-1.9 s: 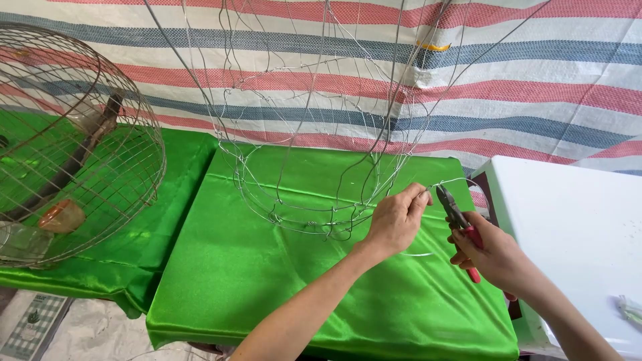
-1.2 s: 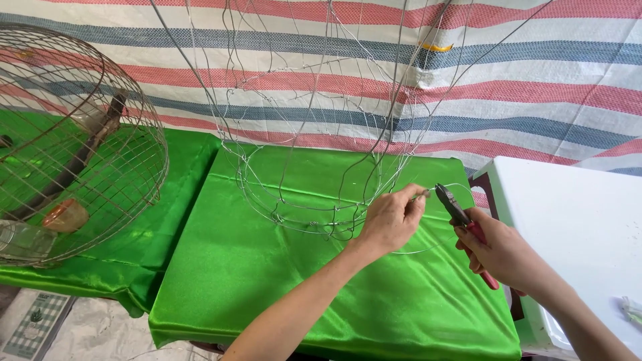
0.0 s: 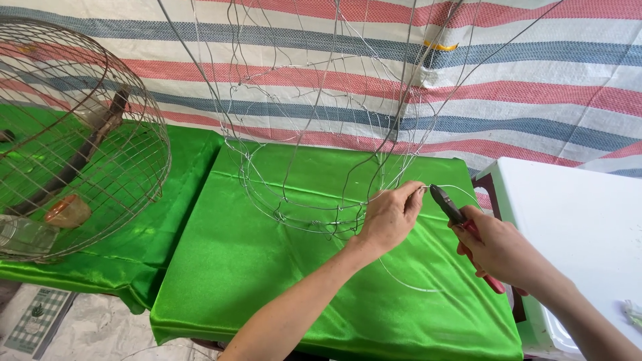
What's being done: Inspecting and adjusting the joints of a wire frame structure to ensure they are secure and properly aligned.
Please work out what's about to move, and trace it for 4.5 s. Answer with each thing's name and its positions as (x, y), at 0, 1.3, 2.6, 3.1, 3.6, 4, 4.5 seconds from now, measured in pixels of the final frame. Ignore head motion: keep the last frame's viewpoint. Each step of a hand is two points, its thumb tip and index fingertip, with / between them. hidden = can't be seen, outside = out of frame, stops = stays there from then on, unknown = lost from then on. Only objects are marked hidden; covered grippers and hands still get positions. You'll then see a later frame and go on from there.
red-handled cutting pliers: (462, 227) (465, 224) (492, 236) (490, 267) (478, 289) (443, 288) (450, 291)
loop of thin silver wire: (431, 233) (425, 220) (439, 198) (450, 207) (444, 199) (431, 210) (438, 208)
left hand: (423, 192)/(426, 192) (426, 194)/(428, 198) (440, 209)/(451, 201) (471, 219)/(476, 211) (432, 239)/(435, 240) (408, 241)/(415, 239) (420, 246)/(422, 241)
right hand: (455, 228)/(459, 238) (456, 224)/(463, 238) (489, 245)/(477, 245) (492, 276)/(469, 272) (477, 296)/(460, 297) (435, 288)/(434, 298) (444, 292)/(442, 302)

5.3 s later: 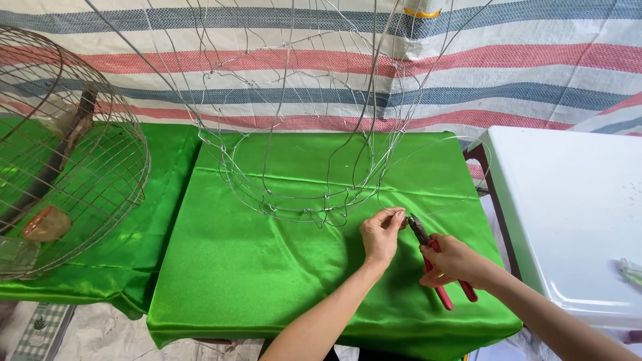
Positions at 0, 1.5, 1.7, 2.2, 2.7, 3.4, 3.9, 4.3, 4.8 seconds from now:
red-handled cutting pliers: (429, 249) (455, 239) (461, 238) (449, 236) (438, 245) (445, 246) (444, 246) (442, 245) (439, 247)
loop of thin silver wire: (426, 172) (455, 143) (459, 140) (436, 157) (425, 178) (423, 174) stops
left hand: (402, 212)/(405, 210) (427, 196)/(428, 194) (436, 194)/(436, 193) (422, 194)/(422, 192) (414, 205)/(413, 202) (415, 206)/(416, 205) stops
right hand: (420, 250)/(423, 253) (449, 242)/(452, 247) (455, 241)/(455, 237) (441, 240)/(441, 243) (429, 245)/(434, 259) (438, 247)/(438, 255) (434, 246)/(435, 250) (435, 246)/(437, 246) (431, 247)/(436, 256)

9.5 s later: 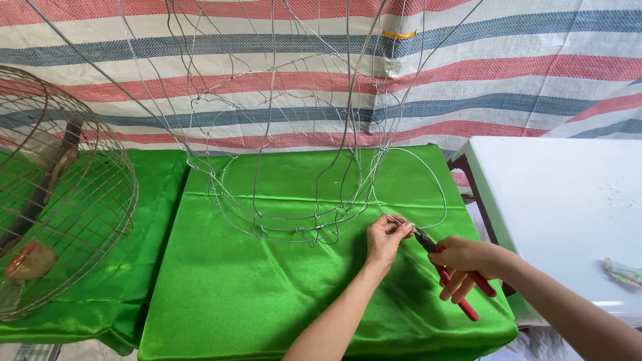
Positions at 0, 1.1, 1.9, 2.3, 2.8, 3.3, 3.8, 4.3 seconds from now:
left hand: (412, 223)/(404, 221) (411, 222)/(405, 223) (408, 221)/(402, 222) (409, 219)/(403, 221) (408, 223)/(401, 222) (404, 224)/(410, 238) (404, 223)/(399, 231) (412, 229)/(409, 235)
right hand: (424, 260)/(435, 266) (430, 247)/(442, 261) (433, 248)/(450, 273) (431, 254)/(436, 262) (427, 251)/(437, 272) (432, 253)/(443, 269) (435, 263)/(444, 284) (430, 263)/(441, 279)

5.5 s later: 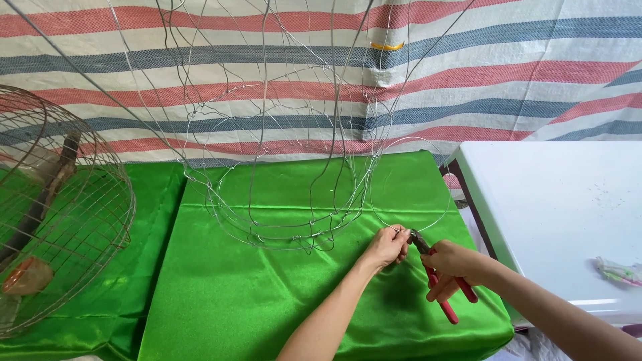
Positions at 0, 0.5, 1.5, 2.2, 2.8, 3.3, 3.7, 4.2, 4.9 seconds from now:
red-handled cutting pliers: (431, 261) (431, 265) (431, 267) (428, 267) (455, 261) (438, 267) (455, 291) (519, 230) (545, 239)
loop of thin silver wire: (408, 185) (411, 186) (411, 187) (407, 187) (408, 185) (407, 188) (407, 207) (396, 216) (396, 223)
left hand: (407, 233)/(409, 242) (407, 232)/(408, 242) (407, 236)/(408, 241) (406, 237)/(406, 240) (404, 234)/(405, 240) (403, 228)/(410, 245) (394, 230)/(409, 247) (374, 225)/(392, 230) (378, 250)/(385, 238)
right hand: (421, 261)/(429, 280) (421, 264)/(427, 281) (423, 266)/(426, 283) (419, 264)/(418, 276) (445, 260)/(447, 272) (429, 268)/(438, 282) (446, 294)/(456, 307) (506, 226)/(517, 233) (531, 229)/(554, 236)

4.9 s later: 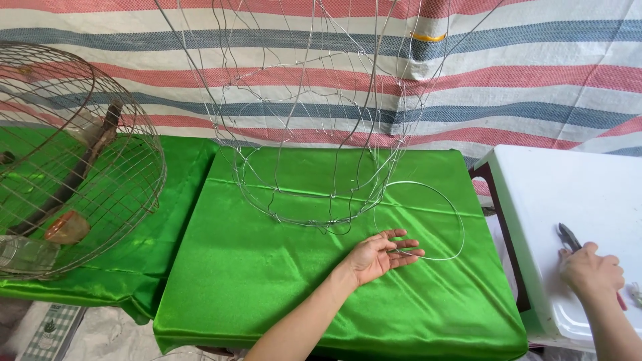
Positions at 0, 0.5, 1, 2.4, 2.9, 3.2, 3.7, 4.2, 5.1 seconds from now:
loop of thin silver wire: (418, 221) (438, 226) hidden outside outside outside outside outside outside
left hand: (397, 245)/(405, 234) (397, 247)/(408, 236) (321, 119)/(332, 114) outside outside (207, 93)/(233, 67) outside (196, 39)/(213, 18) outside/(258, 16)
right hand: (566, 246)/(592, 256) (504, 194)/(483, 197) unknown

